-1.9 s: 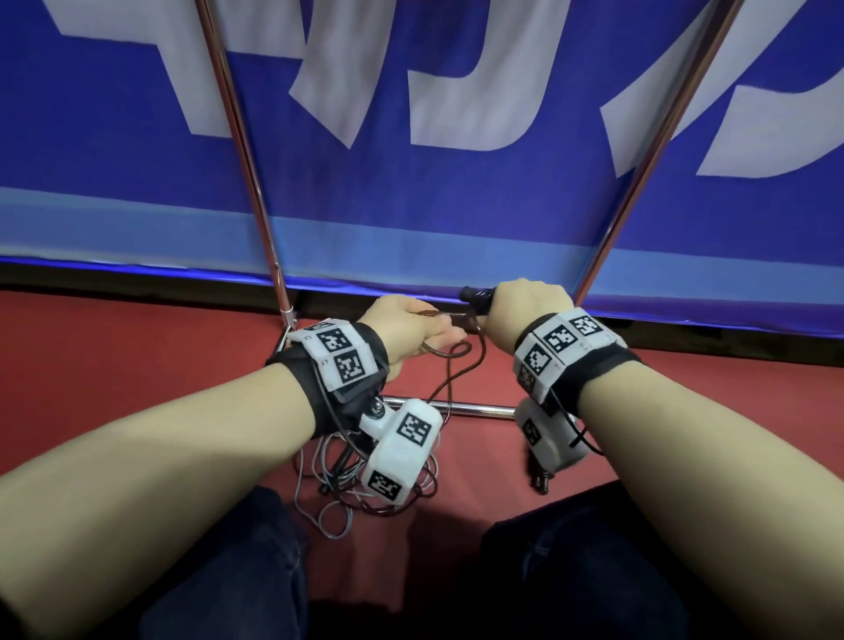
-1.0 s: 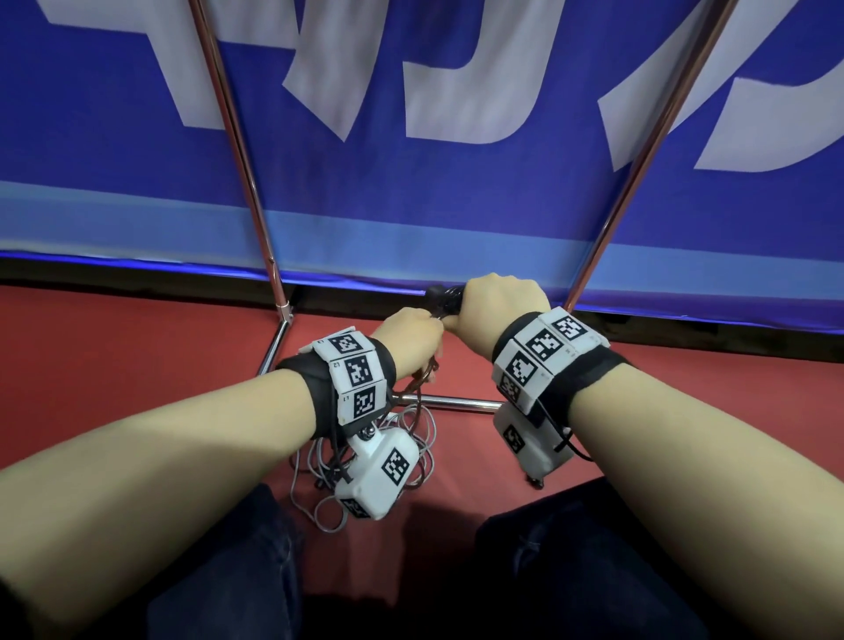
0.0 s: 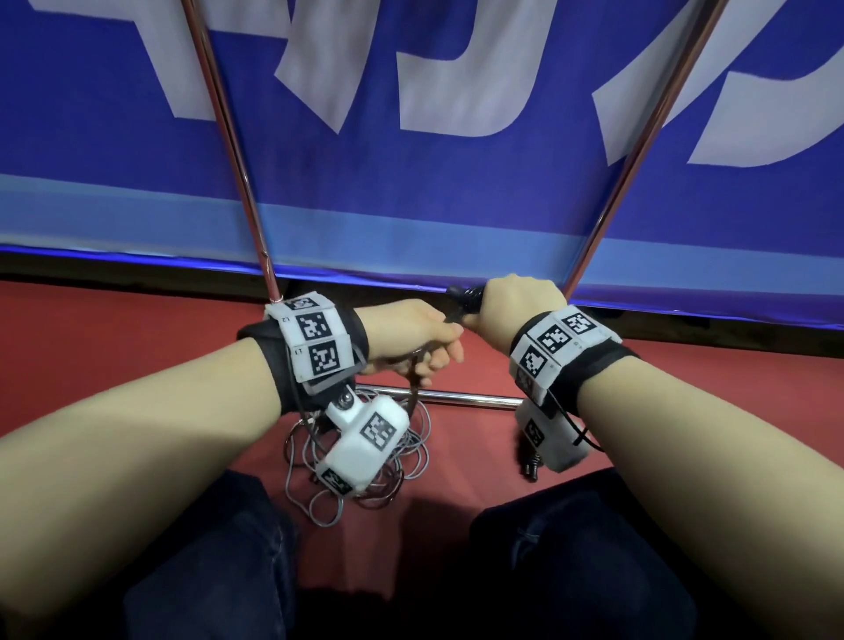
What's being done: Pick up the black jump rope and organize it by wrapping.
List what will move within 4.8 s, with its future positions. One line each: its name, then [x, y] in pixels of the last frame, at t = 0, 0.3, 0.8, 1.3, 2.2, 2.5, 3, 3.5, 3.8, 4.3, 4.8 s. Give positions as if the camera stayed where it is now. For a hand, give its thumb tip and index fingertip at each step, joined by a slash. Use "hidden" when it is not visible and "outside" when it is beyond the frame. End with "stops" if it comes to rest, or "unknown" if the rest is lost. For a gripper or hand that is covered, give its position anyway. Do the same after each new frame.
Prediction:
black jump rope: [472, 301] [443, 353] [482, 276] [469, 301] [441, 342] [449, 301] [466, 257] [467, 262] [471, 281] [407, 373] [456, 241]
left hand: [458, 329]/[458, 356] [426, 316]/[430, 311] [430, 306]/[445, 297] [426, 342]/[432, 346] [430, 327]/[476, 301] [420, 315]/[428, 322] [417, 268]/[419, 278] [446, 305]/[461, 308] [464, 347]/[451, 354] [411, 299]/[424, 289] [443, 330]/[450, 282]
right hand: [455, 311]/[489, 313] [427, 372]/[458, 361] [473, 284]/[492, 306] [485, 302]/[488, 308] [441, 352]/[460, 361] [433, 337]/[447, 334] [447, 298]/[471, 294] [469, 292]/[472, 291] [489, 298]/[488, 306] [413, 368]/[429, 370] [439, 285]/[442, 262]

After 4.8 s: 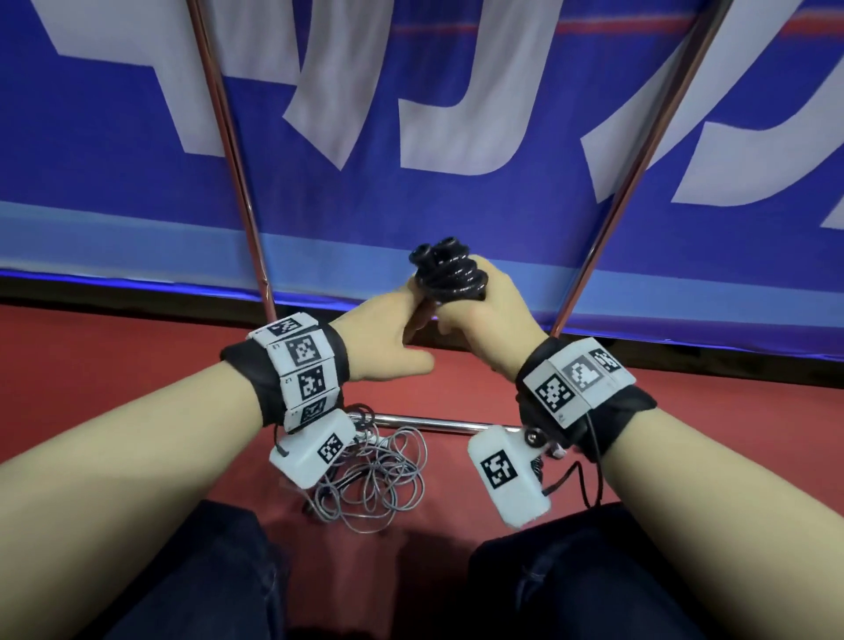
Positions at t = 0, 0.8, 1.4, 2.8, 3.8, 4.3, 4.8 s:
black jump rope: [454, 277] [432, 272] [445, 333] [409, 400] [456, 287] [418, 383] [414, 318]
left hand: [441, 362]/[447, 315] [416, 243]/[421, 292] [416, 372]/[432, 368] [403, 337]/[415, 333] [435, 358]/[431, 353] [411, 348]/[422, 343] [439, 365]/[427, 369]
right hand: [438, 319]/[440, 297] [420, 296]/[443, 312] [470, 346]/[464, 338] [442, 402]/[441, 405] [473, 319]/[475, 324] [436, 388]/[433, 395] [408, 363]/[438, 358]

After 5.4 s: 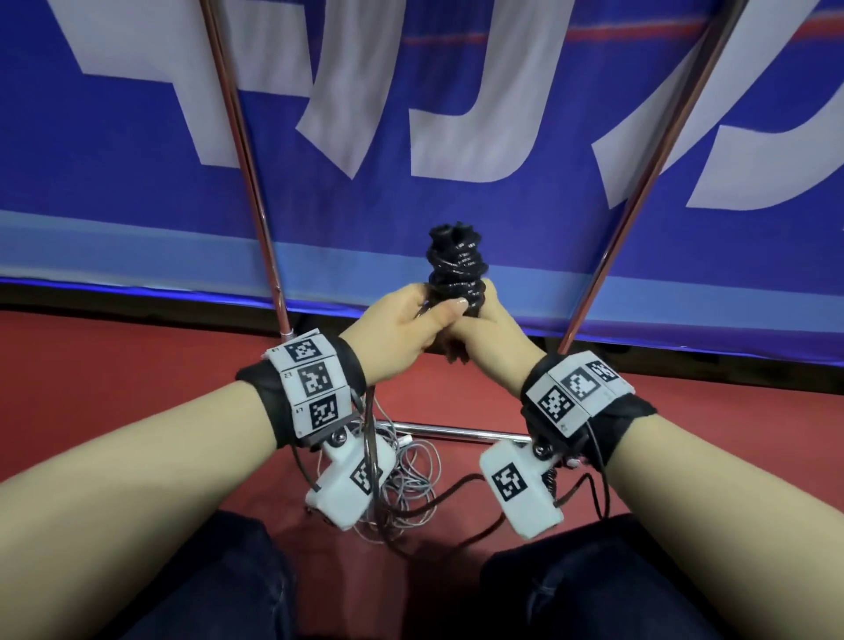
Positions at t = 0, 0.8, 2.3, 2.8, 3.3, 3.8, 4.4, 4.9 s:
black jump rope: [456, 281] [449, 337] [467, 322] [438, 436] [471, 320] [455, 427] [464, 295] [460, 292]
left hand: [461, 300]/[457, 313] [415, 327]/[446, 308] [437, 342]/[425, 365] [433, 381]/[407, 377] [439, 335]/[426, 364] [411, 399]/[412, 405] [443, 278]/[428, 315] [443, 256]/[457, 269]
right hand: [431, 331]/[437, 309] [435, 356]/[453, 342] [454, 363]/[465, 353] [463, 473]/[463, 458] [467, 363]/[476, 354] [493, 468]/[480, 451] [438, 336]/[462, 321] [443, 341]/[438, 327]

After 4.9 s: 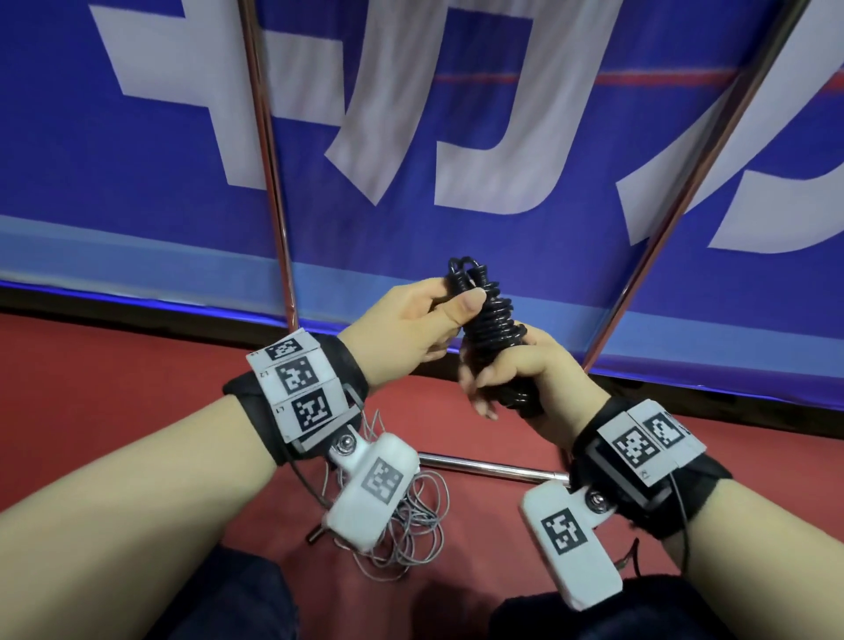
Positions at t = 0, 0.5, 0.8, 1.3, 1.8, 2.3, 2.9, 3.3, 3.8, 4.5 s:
black jump rope: [493, 331] [483, 353] [485, 352] [478, 341] [452, 349] [442, 339] [426, 330] [421, 336] [421, 353] [423, 340]
left hand: [479, 295]/[489, 307] [492, 323]/[501, 316] [493, 305]/[492, 316] [469, 277]/[490, 294] [453, 282]/[480, 295] [450, 275]/[479, 296] [437, 270]/[449, 299] [434, 278]/[438, 278] [446, 300]/[451, 304] [440, 286]/[426, 284]
right hand: [475, 382]/[467, 365] [486, 279]/[450, 305] [498, 269]/[450, 294] [494, 256]/[460, 260] [468, 288]/[445, 274] [503, 269]/[491, 282] [482, 301]/[483, 326] [472, 319]/[473, 334] [474, 323]/[475, 342] [468, 299]/[446, 291]

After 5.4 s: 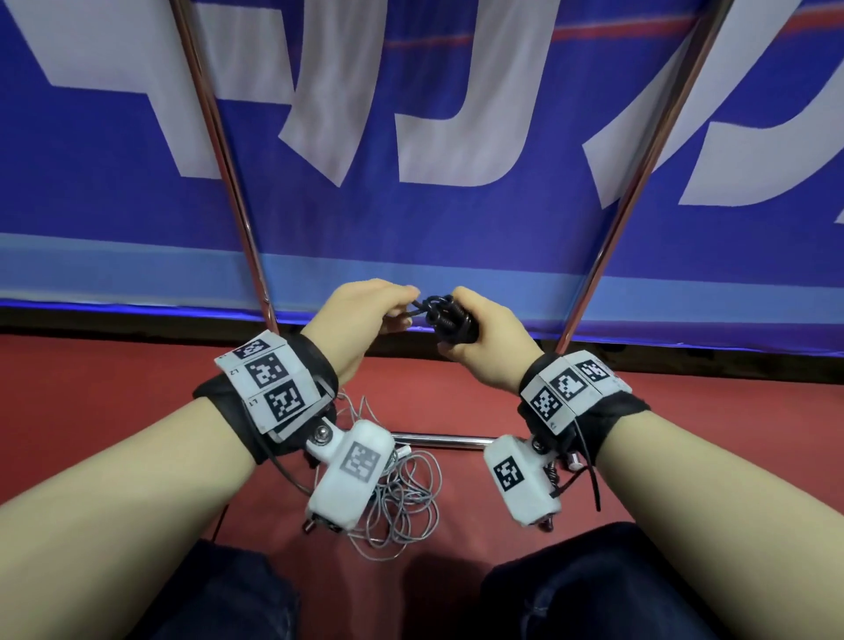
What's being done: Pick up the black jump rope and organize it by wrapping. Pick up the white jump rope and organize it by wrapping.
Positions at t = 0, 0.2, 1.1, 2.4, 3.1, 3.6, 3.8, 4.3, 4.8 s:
black jump rope: [452, 321] [439, 339] [409, 368] outside outside outside outside outside hidden
left hand: [410, 288]/[397, 306] [397, 290]/[397, 299] [420, 300]/[419, 303] outside outside outside outside [443, 169]/[430, 194] [378, 400]/[367, 415]
right hand: [437, 348]/[447, 328] [421, 372]/[424, 337] [432, 304]/[439, 302] outside outside outside outside [438, 236]/[444, 234] [419, 442]/[423, 443]

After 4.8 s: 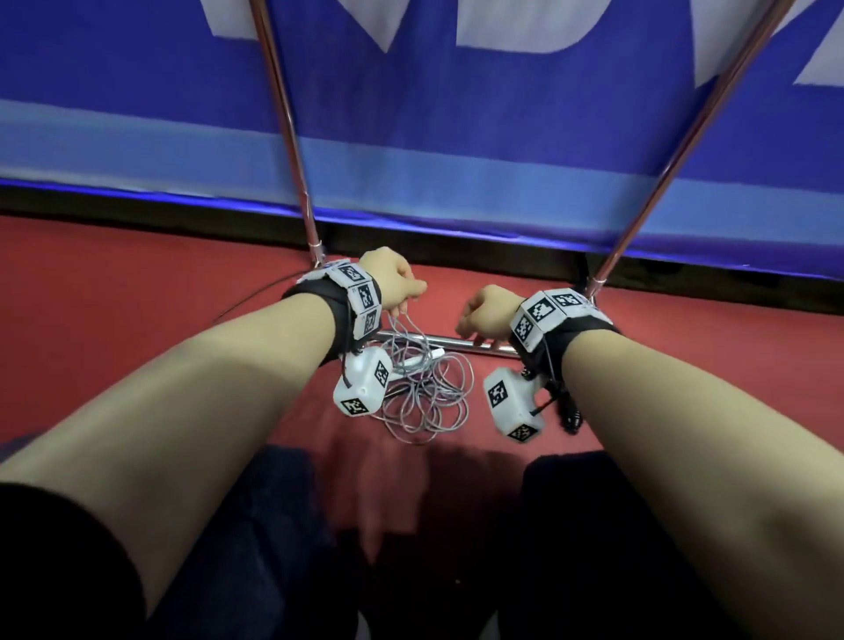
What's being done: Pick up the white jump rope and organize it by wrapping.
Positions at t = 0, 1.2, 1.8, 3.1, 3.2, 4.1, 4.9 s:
white-handled jump rope: [415, 366] [409, 368] [410, 351] [526, 109] [529, 116] [511, 170] [481, 212]
left hand: [423, 288]/[412, 301] [376, 398]/[381, 373] [396, 352]/[387, 342] [488, 131]/[487, 151] [499, 150]/[503, 162] [475, 229]/[487, 190] [455, 205]/[470, 198]
right hand: [461, 333]/[464, 336] [465, 383]/[468, 366] [438, 342]/[431, 328] [489, 89]/[483, 129] [493, 94]/[485, 138] [459, 168]/[452, 185] [466, 225]/[477, 227]

